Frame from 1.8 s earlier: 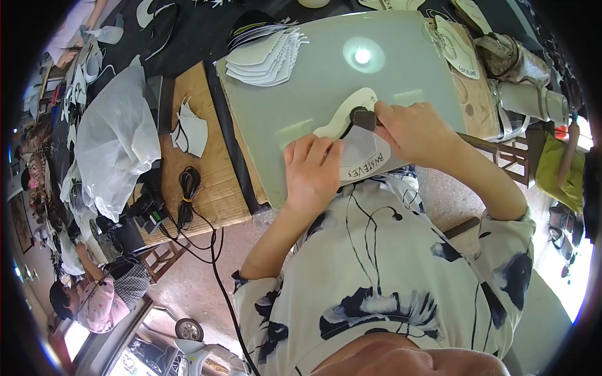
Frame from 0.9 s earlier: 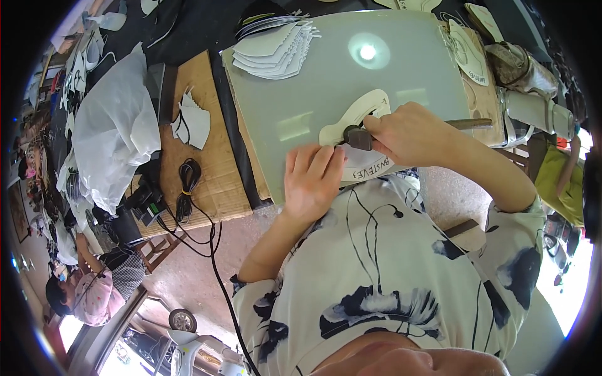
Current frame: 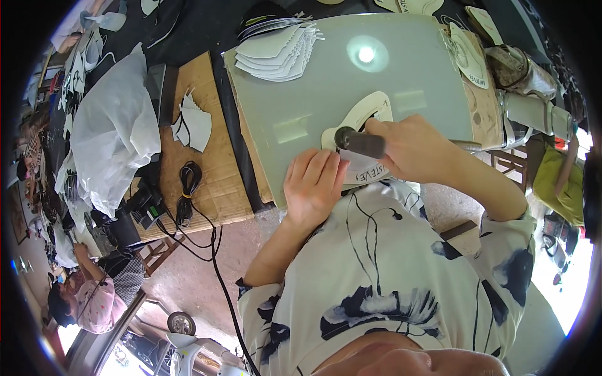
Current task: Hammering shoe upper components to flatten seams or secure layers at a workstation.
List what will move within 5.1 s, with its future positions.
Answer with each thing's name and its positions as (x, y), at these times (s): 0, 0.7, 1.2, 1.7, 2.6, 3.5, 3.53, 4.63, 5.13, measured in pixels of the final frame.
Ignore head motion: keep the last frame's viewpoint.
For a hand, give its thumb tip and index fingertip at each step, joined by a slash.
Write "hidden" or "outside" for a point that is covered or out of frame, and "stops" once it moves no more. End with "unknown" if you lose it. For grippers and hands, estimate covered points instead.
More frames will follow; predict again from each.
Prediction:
hammer with wooden handle: (395, 145) (426, 117) (412, 119) (446, 89) stops
cream pattern template with lettering: (363, 142) (366, 140) (365, 138) (362, 138) (350, 70) (364, 71) (360, 70) (371, 130) (375, 132)
white shoe piece with black edge: (361, 158) (363, 142) (359, 140) (357, 137) (335, 74) (361, 74) (358, 74) hidden (189, 126)
stack of white shoe pieces with black edges: (266, 23) (266, 23) (266, 23) (266, 23) (266, 23) (266, 23) (266, 23) (266, 23) (278, 8)
left hand: (341, 163)/(336, 155) (343, 163)/(341, 147) (339, 162)/(336, 147) (342, 152)/(316, 124) (365, 97)/(323, 91) (359, 94)/(338, 92) (357, 97)/(338, 95) (273, 27)/outside (271, 21)/(261, 6)
right hand: (365, 153)/(378, 140) (395, 110)/(406, 104) (383, 121)/(400, 116) (424, 67)/(436, 68) (382, 87)/(357, 90) (388, 87)/(383, 113) (386, 89)/(382, 112) (385, 102)/(381, 106) (386, 100)/(385, 98)

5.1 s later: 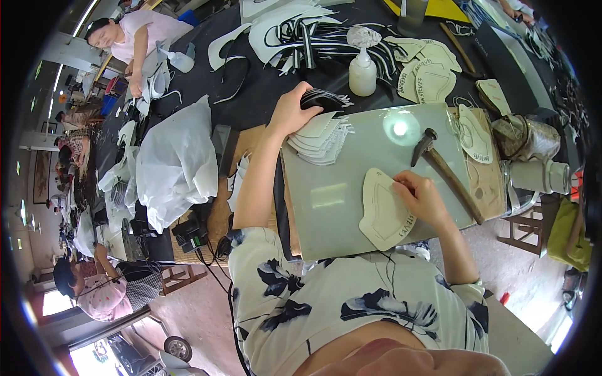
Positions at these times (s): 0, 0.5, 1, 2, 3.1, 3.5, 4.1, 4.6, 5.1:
cream pattern template with lettering: (387, 210) (384, 214) (375, 196) (360, 196) (359, 195) (358, 196) (363, 203) (370, 211) (372, 214)
stack of white shoe pieces with black edges: (322, 99) (382, 137) stops
white shoe piece with black edge: hidden (311, 126) (317, 118) (357, 195) (359, 198) (358, 198) (367, 201) (372, 210) (374, 214)
left hand: (316, 109)/(309, 94) (383, 152)/(390, 128) (316, 117)/(305, 108) (357, 198)/(344, 174) (346, 203)/(333, 179) (344, 204)/(330, 183) (364, 256)/(370, 217) (355, 264)/(375, 232) (368, 204)/(370, 197)
right hand: (397, 185)/(397, 182) (396, 188)/(397, 183) (384, 175)/(388, 166) (386, 208)/(380, 191) (395, 218)/(374, 209) (395, 217)/(374, 207) (398, 227)/(383, 217) (400, 215)/(382, 202) (436, 178)/(430, 155)

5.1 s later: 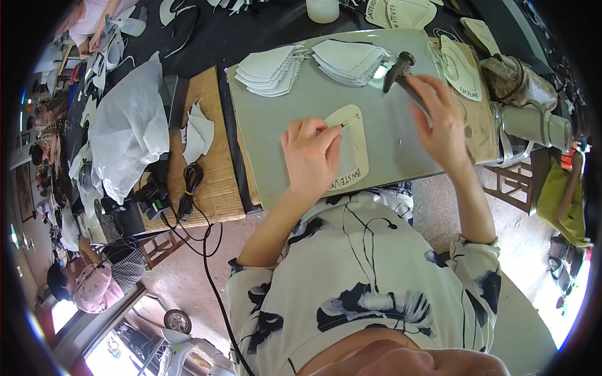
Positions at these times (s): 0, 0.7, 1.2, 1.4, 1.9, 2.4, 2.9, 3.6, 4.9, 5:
hammer with wooden handle: (421, 102) (398, 132) (399, 133) (398, 131) (399, 138) (402, 139) (404, 139) (402, 139) (399, 143) (399, 143)
left hand: (337, 139)/(338, 130) (340, 145)/(342, 133) (339, 146)/(339, 133) (337, 152)/(338, 138) (336, 152)/(335, 137) (337, 142)/(336, 134) (332, 154)/(342, 139) (332, 156)/(341, 140) (334, 163)/(336, 144) (335, 164)/(336, 144)
right hand: (417, 110)/(410, 81) (385, 135)/(399, 129) (384, 138)/(397, 129) (384, 138)/(397, 128) (383, 143)/(398, 137) (385, 141)/(400, 136) (389, 143)/(401, 135) (385, 141)/(402, 136) (382, 148)/(399, 144) (380, 147)/(399, 144)

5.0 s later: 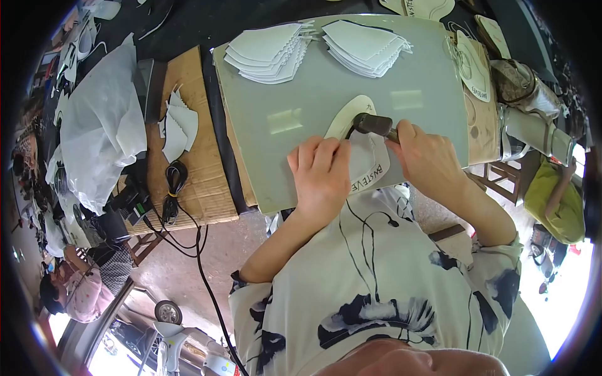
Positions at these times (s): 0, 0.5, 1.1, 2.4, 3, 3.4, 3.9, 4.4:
hammer with wooden handle: (407, 141) (404, 145) (402, 148) (400, 156) (401, 158) (398, 160) (390, 170) (394, 172)
cream pattern template with lettering: (357, 147) (358, 145) (357, 144) (360, 153) (362, 157) stops
white shoe piece with black edge: (360, 151) (360, 152) (359, 155) (360, 166) (361, 169) (361, 167) (363, 162) (358, 167)
left hand: (339, 161)/(342, 141) (338, 158)/(342, 141) (337, 161)/(341, 148) (335, 175)/(338, 161) (335, 175)/(337, 160) (336, 175)/(334, 166) (331, 177)/(330, 168) (330, 177)/(325, 170)
right hand: (388, 144)/(409, 142) (389, 148)/(404, 141) (386, 152)/(403, 145) (382, 163)/(400, 154) (378, 162)/(398, 154) (384, 171)/(402, 158) (374, 176)/(393, 169) (369, 174)/(388, 166)

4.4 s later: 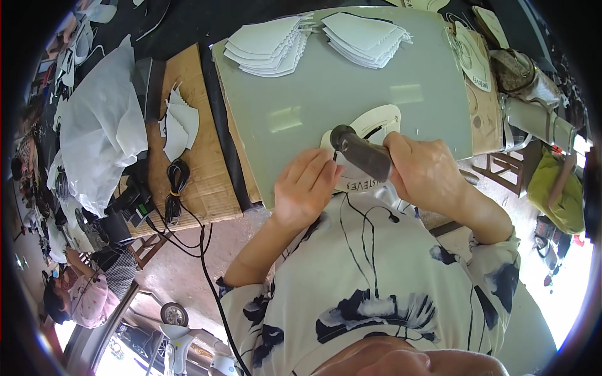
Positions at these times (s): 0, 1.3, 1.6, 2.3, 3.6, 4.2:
hammer with wooden handle: (400, 162) (424, 108) (410, 120) (412, 130) (417, 150) (409, 141)
left hand: (335, 168)/(330, 162) (374, 160)/(355, 157) (384, 154)/(364, 152) (360, 141)/(350, 140) (342, 168)/(349, 155) (346, 161)/(349, 151)
right hand: (374, 164)/(394, 156) (410, 110)/(422, 100) (392, 129)/(409, 114) (391, 144)/(409, 124) (398, 154)/(420, 153) (395, 141)/(414, 137)

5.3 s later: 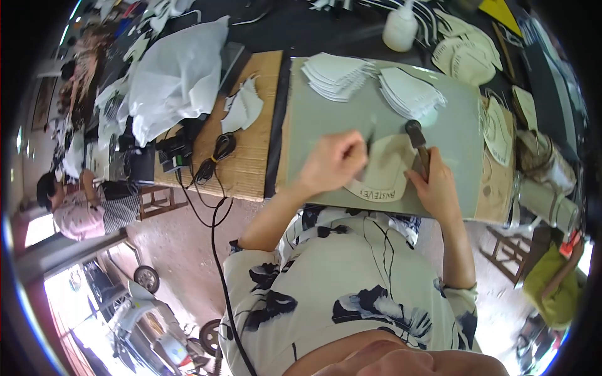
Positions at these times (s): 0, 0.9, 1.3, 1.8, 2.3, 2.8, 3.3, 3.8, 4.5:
hammer with wooden handle: (425, 162) (421, 157) (421, 160) (424, 164) (423, 163) (423, 163) (413, 166) (412, 163) (416, 168)
white shoe piece with black edge: (362, 155) (244, 108) stops
white shoe piece with black edge: (331, 69) (338, 64) (346, 66) (381, 164) (383, 168) stops
left hand: (351, 150)/(348, 149) (338, 70)/(323, 49) (334, 66)/(324, 56) (380, 171)/(371, 144) (381, 176)/(370, 147) (380, 174)/(371, 147) (369, 172)/(363, 143) (360, 171)/(354, 143) (379, 175)/(372, 148)
right hand: (408, 172)/(424, 161) (405, 166)/(424, 157) (404, 168)/(425, 157) (402, 173)/(423, 160) (404, 171)/(423, 159) (405, 170)/(423, 158) (392, 176)/(413, 161) (392, 174)/(415, 160) (400, 186)/(420, 166)

